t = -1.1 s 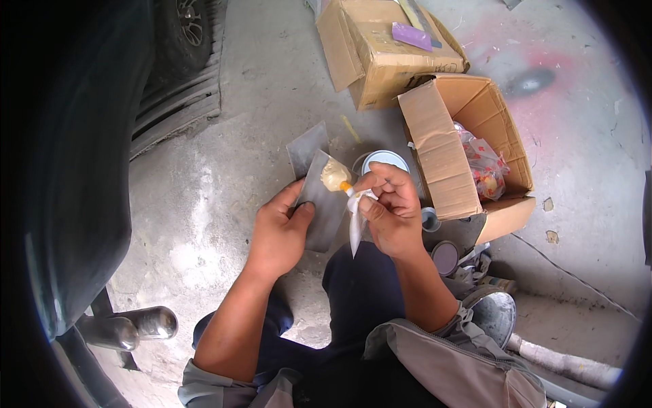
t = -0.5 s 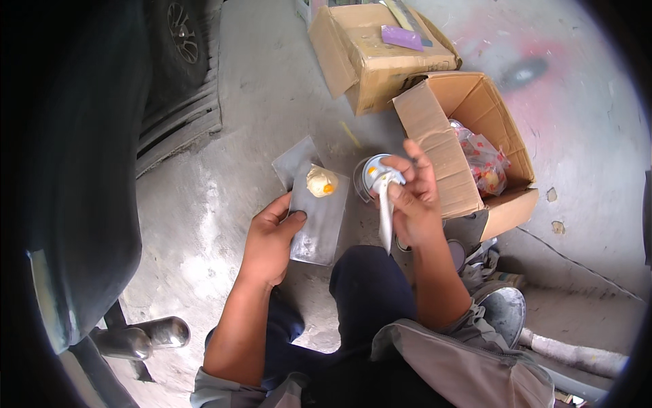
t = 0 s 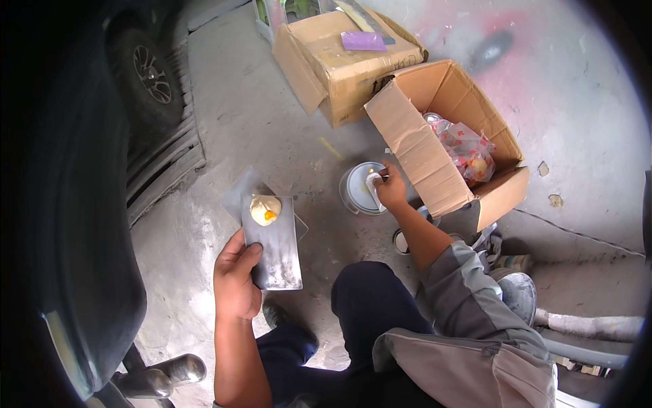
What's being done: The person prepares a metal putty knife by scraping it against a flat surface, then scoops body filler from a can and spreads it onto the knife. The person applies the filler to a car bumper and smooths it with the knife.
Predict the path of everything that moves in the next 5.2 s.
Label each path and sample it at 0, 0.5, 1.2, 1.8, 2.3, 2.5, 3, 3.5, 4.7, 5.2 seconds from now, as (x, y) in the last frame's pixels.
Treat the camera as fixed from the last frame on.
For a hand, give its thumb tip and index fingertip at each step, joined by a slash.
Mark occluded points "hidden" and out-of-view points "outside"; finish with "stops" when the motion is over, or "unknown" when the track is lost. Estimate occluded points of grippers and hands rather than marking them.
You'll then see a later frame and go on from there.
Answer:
flat metal putty scraper: (272, 242) (303, 271) hidden hidden hidden hidden hidden hidden hidden hidden
flat metal putty scraper: (242, 195) (268, 215) hidden hidden hidden hidden hidden hidden hidden hidden
left hand: (259, 248)/(257, 222) (286, 283)/(288, 254) unknown
right hand: (378, 180)/(385, 161) (366, 250)/(363, 237) unknown

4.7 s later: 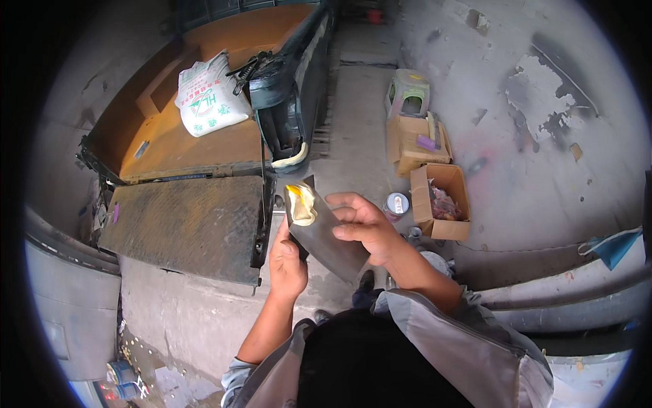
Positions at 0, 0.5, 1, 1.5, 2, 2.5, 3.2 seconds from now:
flat metal putty scraper: (294, 233) (298, 252) (296, 225) (295, 243) (281, 221) (284, 220) (288, 219)
flat metal putty scraper: (330, 235) (324, 226) (314, 205) (328, 220) (346, 229) (338, 222) (312, 198)
left hand: (286, 243)/(297, 205) (262, 243)/(303, 228) (273, 229)/(288, 207) (264, 234)/(298, 220) (251, 230)/(275, 199) (294, 238)/(300, 213) (267, 225)/(282, 203)
right hand: (338, 232)/(329, 200) (350, 239)/(331, 226) (330, 229)/(309, 207) (355, 238)/(327, 226) (362, 227)/(351, 202) (349, 212)/(335, 188) (327, 212)/(314, 193)

